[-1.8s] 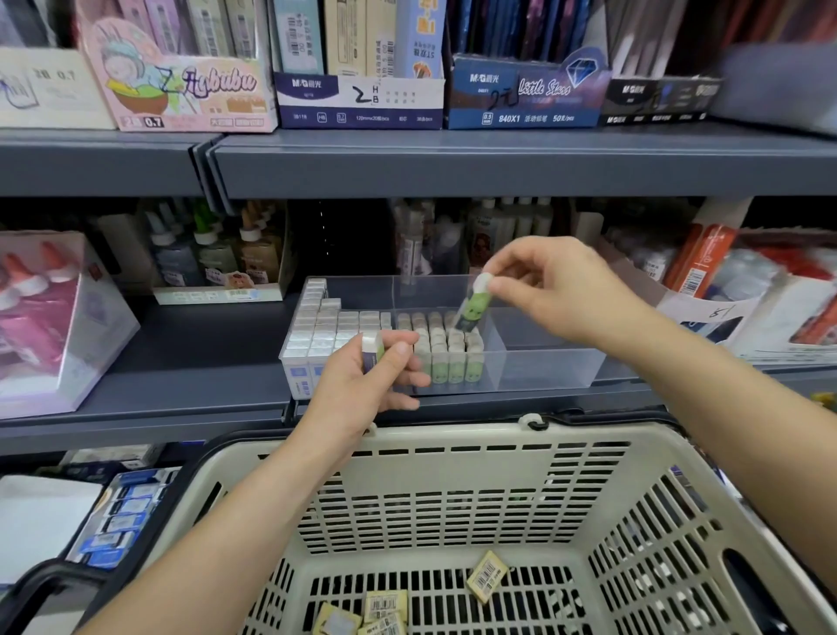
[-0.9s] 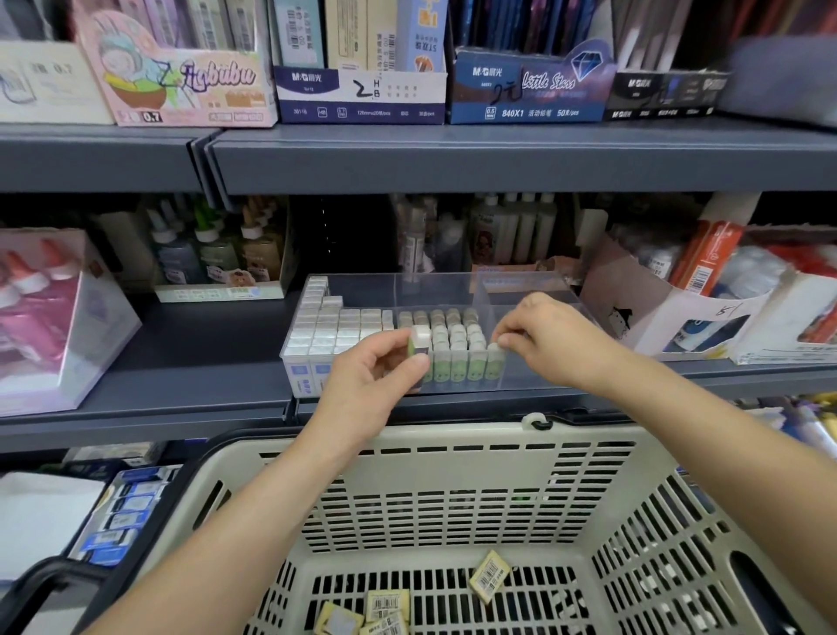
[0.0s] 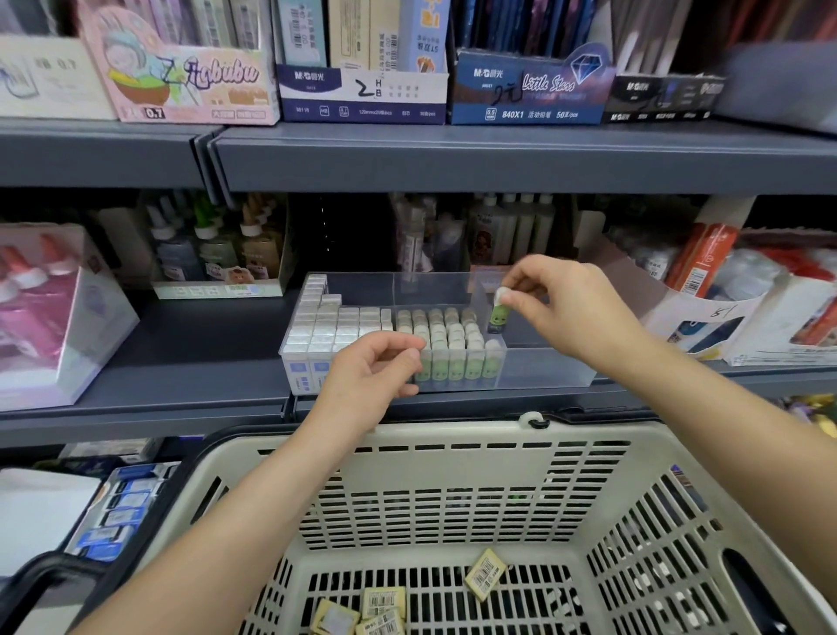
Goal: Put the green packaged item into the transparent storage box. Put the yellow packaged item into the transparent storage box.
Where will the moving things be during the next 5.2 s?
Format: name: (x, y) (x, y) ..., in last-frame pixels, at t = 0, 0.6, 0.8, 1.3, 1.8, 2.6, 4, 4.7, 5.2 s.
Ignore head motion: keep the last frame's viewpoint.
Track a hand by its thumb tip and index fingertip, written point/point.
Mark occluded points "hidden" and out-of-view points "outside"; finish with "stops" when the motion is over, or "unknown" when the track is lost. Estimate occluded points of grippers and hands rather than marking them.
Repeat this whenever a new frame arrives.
green packaged eraser: (500, 309) (488, 317) (489, 324) hidden hidden hidden hidden hidden hidden
yellow packaged eraser: (485, 573) (485, 573) (485, 573) (485, 573) (485, 573) (485, 573) (485, 573) (478, 583) (482, 592)
yellow packaged eraser: hidden hidden hidden hidden hidden hidden (414, 634) (424, 597) (425, 554)
yellow packaged eraser: hidden hidden hidden hidden hidden hidden (396, 596) (394, 566) (390, 532)
left hand: (413, 351)/(424, 339) (412, 349)/(425, 341) (411, 352)/(423, 344) (402, 361)/(419, 353) (432, 603)/(433, 603) outside (421, 627)/(417, 603) (428, 590)/(418, 570) (429, 550)/(417, 532)
right hand: (498, 292)/(502, 293) (483, 301)/(486, 298) (486, 308)/(488, 311) (505, 335)/(495, 319) outside/(461, 624) outside outside (479, 592)/(481, 560) (503, 595)/(485, 561)

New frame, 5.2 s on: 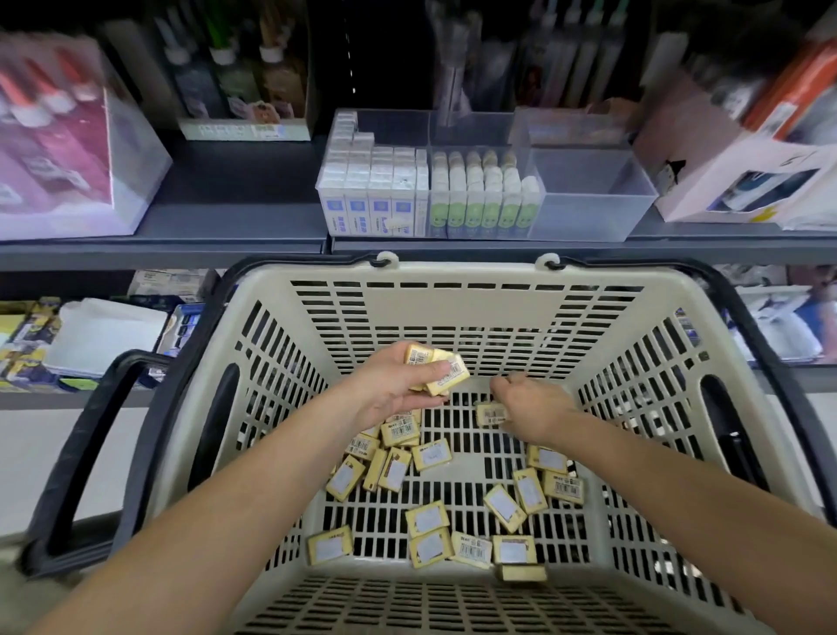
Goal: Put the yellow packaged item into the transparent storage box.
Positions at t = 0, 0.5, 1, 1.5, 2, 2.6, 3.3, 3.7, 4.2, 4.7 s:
yellow packaged eraser: (492, 414) (512, 318) (553, 204) (551, 210) (548, 218) stops
yellow packaged eraser: (449, 374) (466, 336) (493, 205) (516, 196) (578, 148) (565, 170) (552, 194) stops
yellow packaged eraser: (439, 357) (459, 317) (477, 190) (500, 179) (504, 196) (515, 201) (553, 177) stops
yellow packaged eraser: (418, 357) (428, 321) (445, 206) (467, 194) (465, 199) (477, 203) (488, 204) (513, 208) (579, 138) (540, 184)
left hand: (452, 371)/(442, 360) (468, 329)/(458, 301) (484, 205)/(469, 184) (515, 189)/(492, 175) (496, 192)/(487, 180) (503, 206)/(503, 183) (500, 207)/(501, 184) (519, 213)/(515, 184) (501, 224)/(499, 194) (476, 283)/(479, 259)
right hand: (510, 415)/(497, 392) (526, 309)/(524, 296) (564, 190)/(554, 187) (526, 178)/(515, 181) (587, 133)/(579, 129) (550, 146)/(533, 150) (560, 165)/(548, 163) (569, 150)/(549, 156) (592, 133)/(599, 120) (552, 176)/(540, 174)

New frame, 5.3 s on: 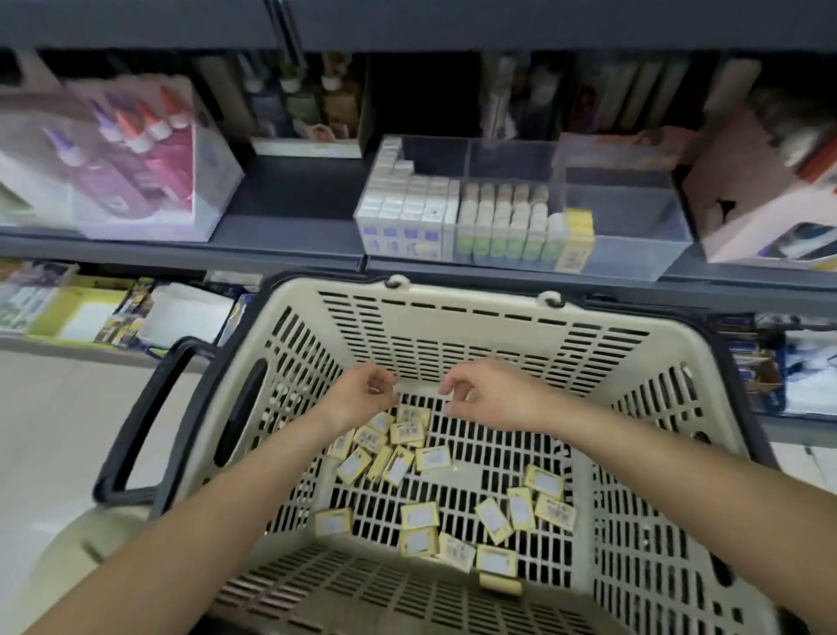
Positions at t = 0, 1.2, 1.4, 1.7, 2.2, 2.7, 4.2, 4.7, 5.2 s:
yellow packaged eraser: hidden hidden hidden hidden hidden (391, 436) (599, 214) (588, 179) (581, 206)
yellow packaged eraser: hidden hidden hidden hidden hidden hidden (500, 253) (519, 253) (512, 253)
yellow packaged eraser: hidden (411, 419) (407, 425) (405, 430) (385, 421) hidden (488, 277) (502, 271) (496, 271)
yellow packaged eraser: hidden (368, 403) (370, 414) (361, 425) (369, 419) (361, 407) (472, 280) (487, 250) (481, 251)
left hand: (396, 396)/(395, 384) (373, 385)/(372, 392) (380, 394)/(371, 396) (375, 408)/(378, 414) (397, 389)/(402, 404) (378, 395)/(383, 390) (504, 249)/(499, 233) (518, 247)/(520, 228) (513, 249)/(515, 232)
right hand: (440, 403)/(437, 390) (404, 448)/(417, 408) (407, 450)/(411, 417) (413, 429)/(414, 410) (392, 407)/(393, 407) (396, 445)/(396, 425) (611, 213)/(610, 201) (597, 166)/(590, 157) (599, 182)/(586, 183)

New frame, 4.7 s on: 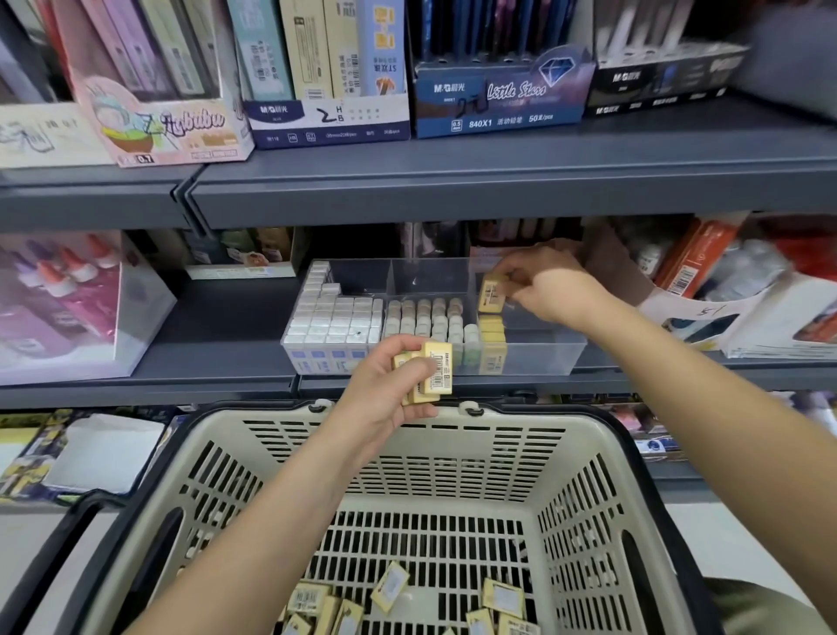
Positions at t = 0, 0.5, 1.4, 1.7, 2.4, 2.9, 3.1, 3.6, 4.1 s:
yellow packaged eraser: (492, 293) (490, 316) stops
yellow packaged eraser: (438, 368) (432, 368) (449, 361) (474, 368) (517, 359) stops
yellow packaged eraser: (424, 388) (418, 388) (434, 384) (456, 380) (457, 378) (487, 381) (515, 331) (515, 336) hidden
yellow packaged eraser: (407, 369) (402, 370) (416, 367) (436, 372) (433, 371) (459, 371) (461, 375) (460, 357) (488, 359)
left hand: (435, 363)/(435, 346) (431, 366)/(430, 350) (447, 358)/(443, 341) (477, 363)/(473, 348) (462, 366)/(456, 351) (485, 358)/(484, 352) (469, 353)/(480, 343) (459, 360)/(464, 337) (489, 361)/(493, 342)
right hand: (498, 281)/(493, 272) (503, 294)/(494, 293) (512, 300)/(500, 302) (474, 347)/(462, 339) (522, 327)/(515, 338) (487, 363)/(479, 361) (525, 315)/(523, 315) (530, 320)/(512, 328) (492, 347)/(481, 341)

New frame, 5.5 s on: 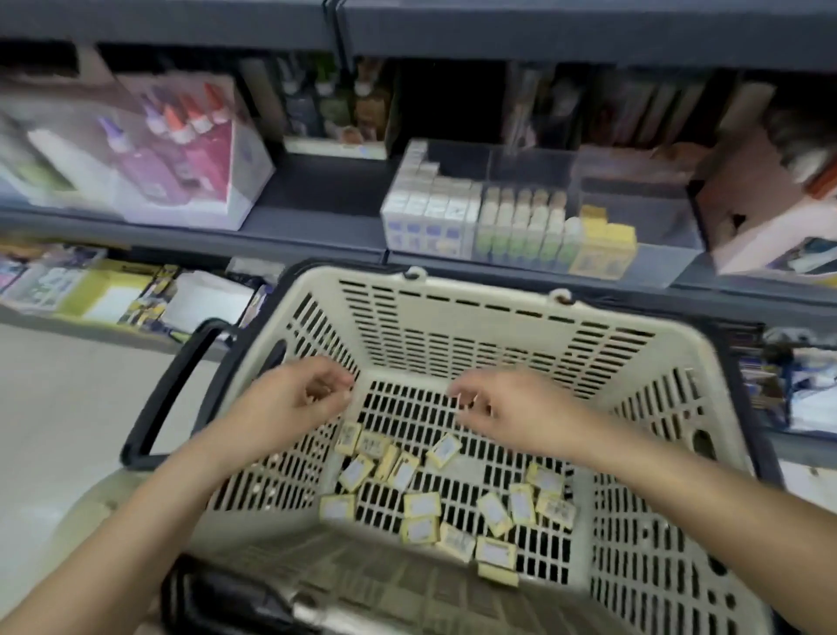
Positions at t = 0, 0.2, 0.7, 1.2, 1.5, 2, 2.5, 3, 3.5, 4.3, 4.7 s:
yellow packaged eraser: hidden hidden hidden hidden hidden hidden hidden hidden hidden (425, 413) (469, 378)
yellow packaged eraser: hidden hidden hidden hidden hidden hidden hidden (481, 440) (415, 409) (391, 404) (441, 366)
yellow packaged eraser: hidden hidden hidden hidden hidden (458, 430) (429, 421) (417, 417) (396, 406) hidden hidden
yellow packaged eraser: (347, 437) (347, 437) (347, 437) (347, 437) (359, 425) (374, 411) (387, 399) (407, 403) (392, 391) (380, 380) (423, 345)
yellow packaged eraser: (337, 507) (337, 507) (337, 507) (339, 503) (411, 466) stops
yellow packaged eraser: (373, 445) (368, 446) (409, 416) (438, 395) stops
left hand: (348, 399)/(355, 386) (327, 401)/(331, 386) (336, 417)/(338, 401) (337, 421)/(338, 409) (365, 425)/(366, 411) (358, 429)/(374, 415) (395, 417)/(394, 406) (428, 419)/(427, 411) (417, 384)/(422, 399) (408, 394)/(405, 387) (455, 361)/(454, 349)
right hand: (443, 423)/(429, 397) (379, 508)/(350, 466) (404, 464)/(376, 462) (355, 504)/(344, 477) (420, 463)/(411, 440) (448, 442)/(446, 409) (422, 445)/(427, 395) (458, 452)/(469, 405) (410, 426)/(419, 408) (413, 427)/(424, 395) (475, 362)/(465, 366)

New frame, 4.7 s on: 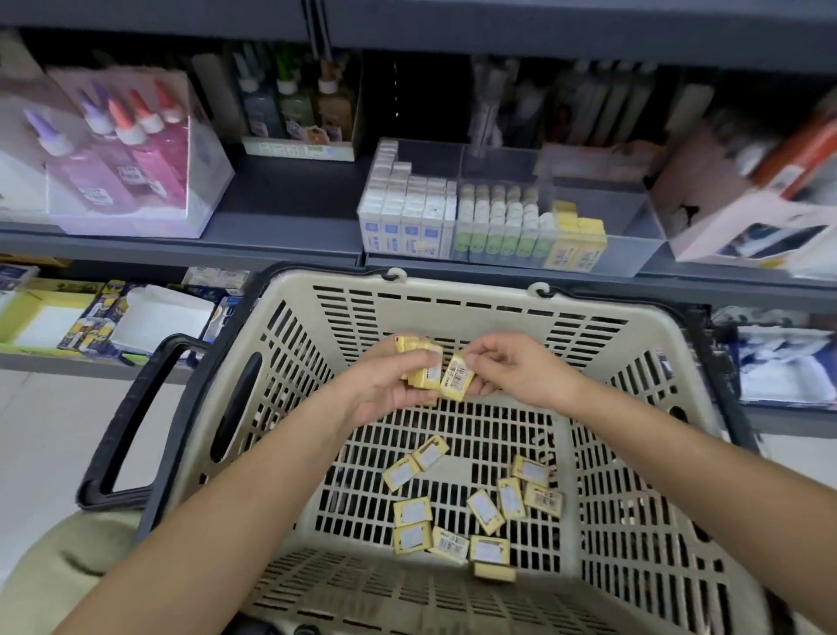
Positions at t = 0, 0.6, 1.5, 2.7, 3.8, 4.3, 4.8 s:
yellow packaged eraser: (456, 377) (624, 190) hidden hidden hidden hidden hidden
yellow packaged eraser: (428, 367) (545, 259) (569, 222) hidden hidden hidden hidden
yellow packaged eraser: hidden hidden (547, 223) (602, 220) (586, 206) (592, 204) (599, 202)
yellow packaged eraser: hidden (514, 239) (531, 219) (539, 228) (524, 239) (547, 237) (634, 202)
yellow packaged eraser: (407, 347) (504, 241) (523, 221) (525, 229) (511, 239) (518, 228) (541, 248)
left hand: (442, 361)/(439, 349) (558, 249)/(542, 237) (575, 231)/(566, 216) (572, 241)/(565, 218) (555, 245)/(550, 235) (556, 225)/(557, 224) (560, 239)/(562, 233)
right hand: (461, 360)/(452, 365) (643, 186)/(631, 178) (561, 244)/(556, 206) (612, 211)/(593, 199) (596, 212)/(590, 205) (575, 207)/(559, 210) (649, 192)/(647, 186)

